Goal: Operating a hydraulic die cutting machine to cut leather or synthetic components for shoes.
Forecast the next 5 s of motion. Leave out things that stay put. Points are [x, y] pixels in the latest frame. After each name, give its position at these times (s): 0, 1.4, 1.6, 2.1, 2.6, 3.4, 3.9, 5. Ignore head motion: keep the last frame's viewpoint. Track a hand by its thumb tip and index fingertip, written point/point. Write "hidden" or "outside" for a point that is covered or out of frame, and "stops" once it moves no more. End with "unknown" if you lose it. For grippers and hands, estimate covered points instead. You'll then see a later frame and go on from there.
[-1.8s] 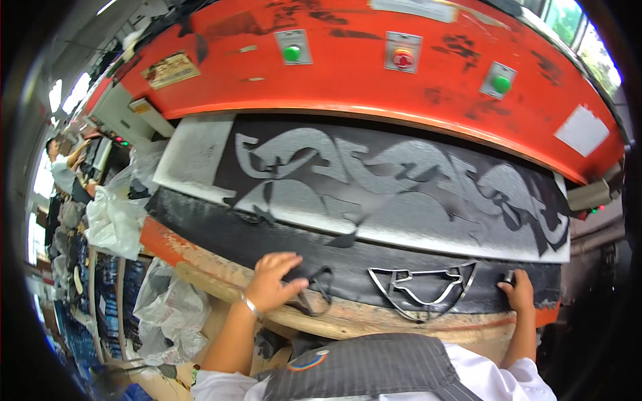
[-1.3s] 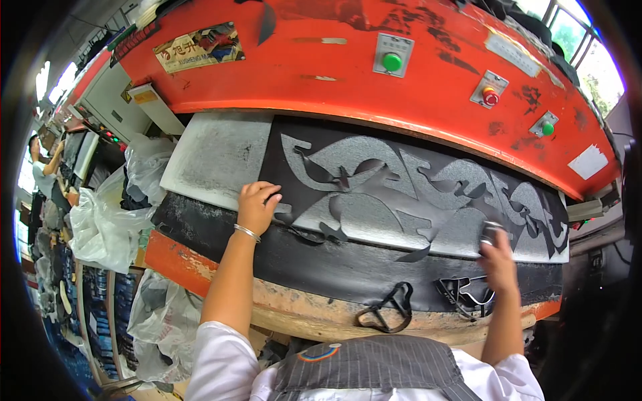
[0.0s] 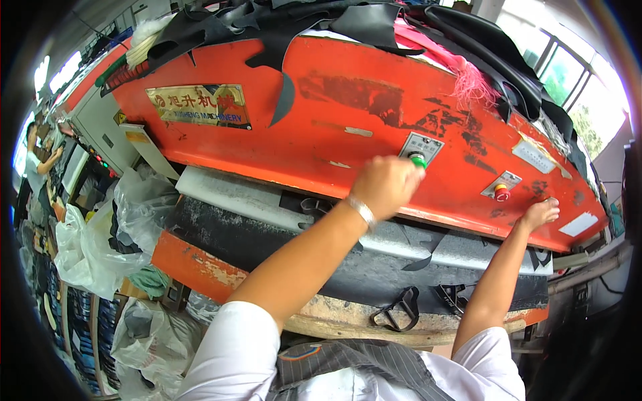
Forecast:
small curved steel cutting die: [315, 208] [289, 249] [285, 232] [286, 220] [289, 200] [289, 200] [280, 242] [274, 205]
left hand: [419, 180]/[406, 181] [269, 238]/[268, 228] [269, 238]/[266, 227] [276, 236]/[271, 226] [429, 185]/[418, 190] [285, 301]/[280, 304] [263, 250]/[264, 234] [284, 229]/[285, 214]
right hand: [553, 197]/[557, 208] [304, 252]/[308, 236] [300, 243]/[305, 226] [297, 231]/[299, 208] [555, 201]/[555, 208] [297, 223]/[293, 206] [292, 251]/[288, 230] [384, 210]/[417, 191]

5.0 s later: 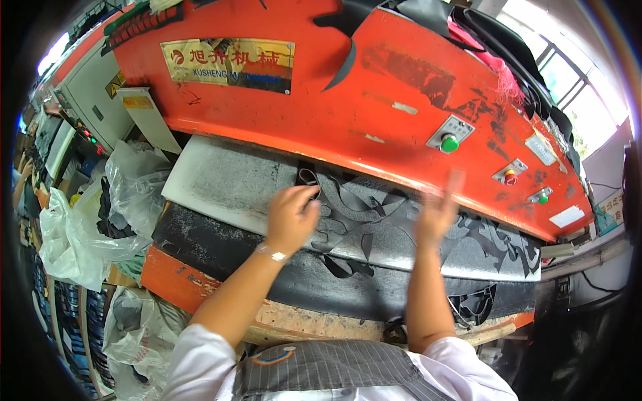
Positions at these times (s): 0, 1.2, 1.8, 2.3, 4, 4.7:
small curved steel cutting die: [308, 180] [307, 156] [324, 150] [402, 196] [414, 178] [427, 211]
left hand: [319, 207]/[319, 190] [293, 296]/[283, 296] [301, 200]/[299, 174] [377, 205]/[378, 194] [384, 295]/[376, 290] [406, 228]/[406, 213]
right hand: [423, 189]/[450, 173] [299, 163]/[320, 152] [318, 156]/[326, 153] [398, 208]/[406, 187] [394, 208]/[406, 189] [423, 218]/[428, 203]

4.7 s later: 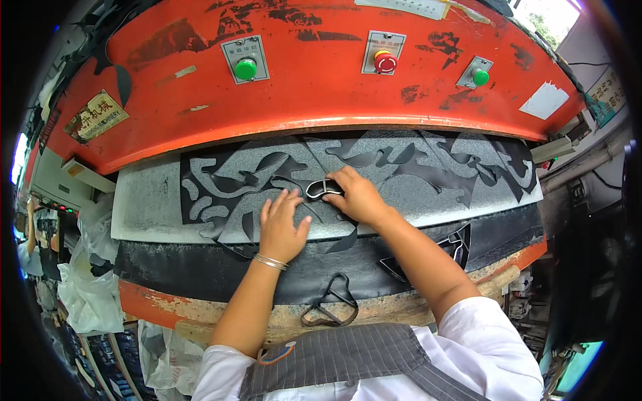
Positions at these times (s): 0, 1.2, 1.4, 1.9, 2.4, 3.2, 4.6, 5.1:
small curved steel cutting die: [323, 188] hidden hidden [323, 163] [380, 137] [416, 150] [420, 146] [447, 137]
left hand: [307, 219]/[300, 200] [270, 260]/[264, 265] [273, 297]/[272, 295] [289, 272]/[284, 271] [296, 185]/[284, 155] [304, 185]/[291, 162] [400, 279]/[389, 282] [376, 167]/[369, 147]
right hand: [326, 198]/[329, 176] [372, 238]/[380, 211] [342, 311]/[339, 272] [343, 265]/[341, 238] [373, 147]/[377, 130] [413, 160]/[422, 135] [428, 166]/[433, 150] [445, 142]/[449, 130]

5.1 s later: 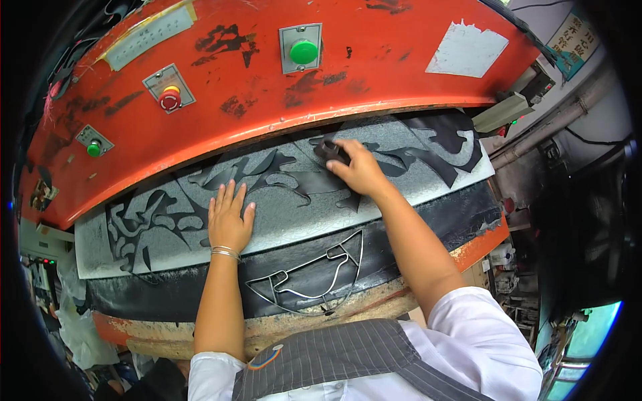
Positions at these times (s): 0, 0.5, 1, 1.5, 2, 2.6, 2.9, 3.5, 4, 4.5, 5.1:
small curved steel cutting die: [331, 153] [319, 181] [316, 174] [316, 174] [316, 174] [404, 145] [418, 152] [432, 145] hidden hidden [426, 134]
left hand: [250, 207]/[242, 186] [252, 208]/[242, 188] [76, 191]/[88, 201] [296, 336]/[291, 332] [276, 323]/[270, 335] [279, 333]/[274, 338] [279, 329]/[278, 337] [186, 277]/[181, 267] [98, 217]/[81, 204] [316, 305]/[310, 298] [386, 151]/[383, 143]
right hand: [330, 159]/[338, 141] [328, 197]/[328, 169] [330, 99]/[347, 83] [366, 318]/[372, 297] [327, 216]/[333, 196] [400, 157]/[403, 142] [417, 163]/[424, 145] [416, 162]/[431, 138] [300, 122]/[317, 90] [373, 291]/[370, 269] [401, 151]/[414, 135]

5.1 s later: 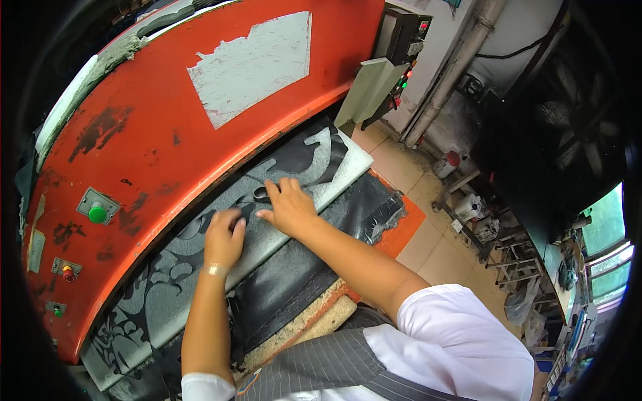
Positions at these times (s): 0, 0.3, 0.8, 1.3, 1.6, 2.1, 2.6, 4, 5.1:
small curved steel cutting die: [264, 194] [261, 197] [295, 193] [284, 203] [285, 197] [262, 204] [262, 204] [262, 204] [363, 334]
left hand: [241, 222]/[238, 213] [251, 204]/[245, 203] [270, 206]/[263, 195] [288, 221]/[286, 210] [287, 224]/[287, 202] [276, 225]/[269, 209] [86, 318]/[78, 328] [230, 315]/[227, 318] [340, 350]/[325, 336]
right hand: [259, 212]/[267, 186] [265, 203]/[272, 190] [301, 197]/[298, 176] [307, 223]/[297, 187] [306, 222]/[299, 185] [302, 228]/[294, 184] [179, 261]/[167, 213] [249, 317]/[248, 287] [359, 336]/[347, 320]

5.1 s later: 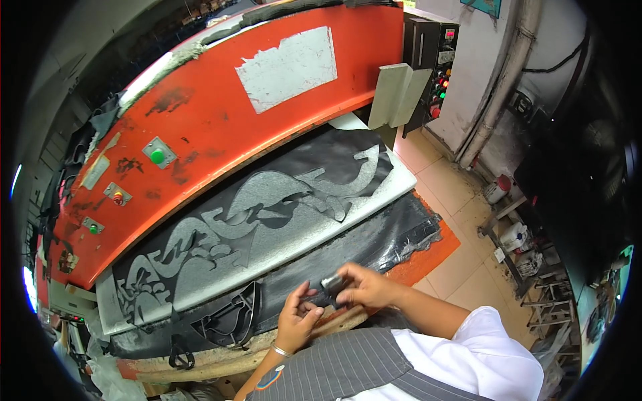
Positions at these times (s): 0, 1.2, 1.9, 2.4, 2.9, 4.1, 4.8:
small curved steel cutting die: [334, 285] outside [340, 280] [338, 294] stops
black leather sheet with cut-outs: [236, 221] [236, 221] [236, 221] [229, 228] [238, 234] [244, 234] [257, 225]
stack of small black cut leather pieces: [317, 299] outside hidden hidden hidden hidden hidden
left hand: [318, 307]/[310, 291] outside outside outside [133, 293]/[135, 295] [125, 272]/[128, 279] [128, 300]/[131, 300]
right hand: [339, 299]/[334, 282] outside [344, 298]/[334, 278] [262, 249]/[268, 234] [246, 199]/[259, 192] [248, 211]/[262, 209] [246, 245]/[259, 245]

